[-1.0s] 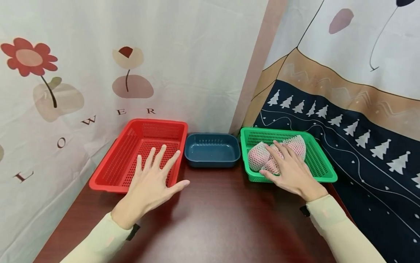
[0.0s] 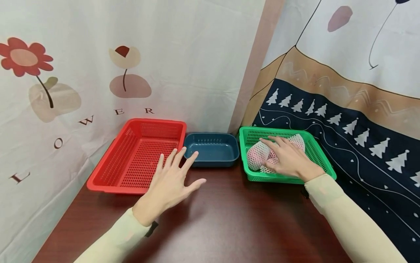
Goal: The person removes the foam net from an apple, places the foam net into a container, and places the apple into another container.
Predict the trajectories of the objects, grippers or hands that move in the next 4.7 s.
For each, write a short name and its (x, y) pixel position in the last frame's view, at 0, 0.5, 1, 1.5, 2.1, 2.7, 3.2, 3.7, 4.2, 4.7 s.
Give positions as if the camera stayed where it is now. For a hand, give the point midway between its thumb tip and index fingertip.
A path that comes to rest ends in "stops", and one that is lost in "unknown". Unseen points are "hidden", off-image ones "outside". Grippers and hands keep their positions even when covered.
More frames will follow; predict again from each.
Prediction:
white foam net: (258, 156) (258, 156) (258, 156) (258, 156) (258, 156) (258, 156) (258, 156) (258, 156) (258, 156) (250, 159)
left hand: (195, 167) (205, 166) (212, 165) (220, 164) (230, 165) (242, 164) (246, 160) (246, 160) unknown
right hand: (256, 151) (253, 150) (251, 148) (250, 149) (249, 151) (245, 153) (245, 155) stops

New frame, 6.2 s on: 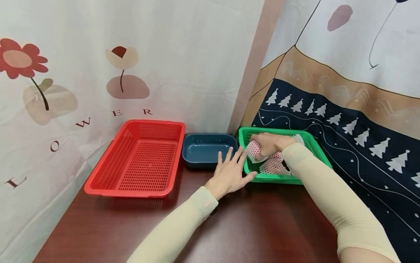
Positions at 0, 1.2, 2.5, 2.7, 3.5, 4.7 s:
red apple: (255, 150) (258, 149) (243, 159) (242, 161) (230, 173) (219, 188)
white foam net: (254, 150) (256, 150) (242, 160) (240, 161) (229, 173) (219, 189)
left hand: (246, 161) (241, 160) (221, 165) (219, 166) (212, 174) unknown
right hand: (247, 150) (249, 148) (234, 158) (233, 160) (221, 172) (211, 188)

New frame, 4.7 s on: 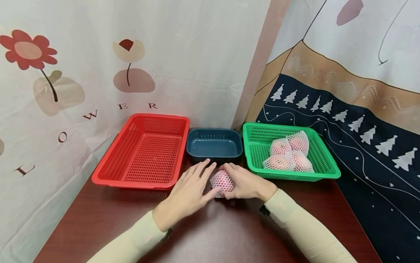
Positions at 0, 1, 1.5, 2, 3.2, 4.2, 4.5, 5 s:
red apple: (223, 182) (219, 185) (218, 185) (219, 186) (222, 180) (216, 181) (214, 182) (210, 179)

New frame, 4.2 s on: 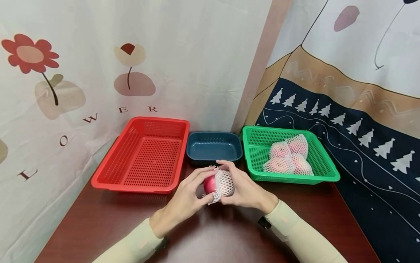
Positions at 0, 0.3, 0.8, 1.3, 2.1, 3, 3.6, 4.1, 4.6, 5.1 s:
red apple: (216, 184) (215, 185) (210, 181) (208, 180) (205, 177) (204, 177) (203, 178) (206, 182) (209, 185) (209, 185)
white foam net: (223, 184) (224, 184) (223, 180) (222, 179) (221, 176) (228, 177) (232, 169) (231, 155) (225, 144) (219, 137)
left hand: (210, 184) (212, 186) (211, 182) (209, 179) (206, 177) (204, 178) (205, 182) (208, 186) (212, 190) (212, 190)
right hand: (211, 180) (210, 180) (211, 179) (214, 181) (218, 173) (226, 171) (229, 163) (228, 149) (223, 138) (216, 132)

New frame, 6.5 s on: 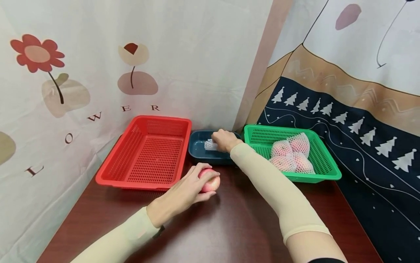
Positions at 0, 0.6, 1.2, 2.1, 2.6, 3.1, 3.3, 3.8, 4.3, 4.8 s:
red apple: (209, 180) (210, 180) (205, 175) (196, 163) (188, 152) (180, 144) (178, 141) (175, 134) stops
white foam net: (211, 145) (210, 150) (211, 150) (219, 149) stops
left hand: (211, 186) (211, 184) (207, 179) (196, 166) (187, 154) (178, 143) (176, 140) (174, 132) stops
right hand: (209, 145) (206, 153) (208, 149) (213, 147) (223, 149) (237, 147) (242, 148) (250, 148) (257, 148) (265, 149)

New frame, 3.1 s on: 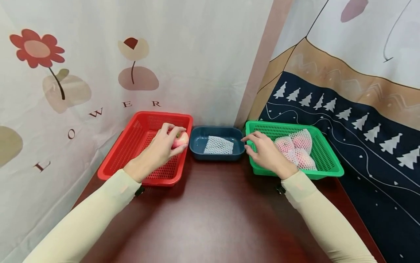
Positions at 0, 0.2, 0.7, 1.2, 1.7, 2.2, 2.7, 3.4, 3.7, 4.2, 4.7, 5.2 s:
red apple: (180, 140) (178, 137) (175, 130) (174, 129) (175, 129) (177, 133) (177, 136) stops
left hand: (179, 140) (176, 137) (174, 128) (174, 127) (173, 127) (177, 131) (176, 133) (175, 131) (176, 130) (190, 135) (206, 142) (225, 150)
right hand: (238, 144) (243, 144) (251, 145) (259, 145) (266, 145) (267, 146) (270, 146) (274, 146) (275, 146) (277, 143) (279, 141) (281, 139)

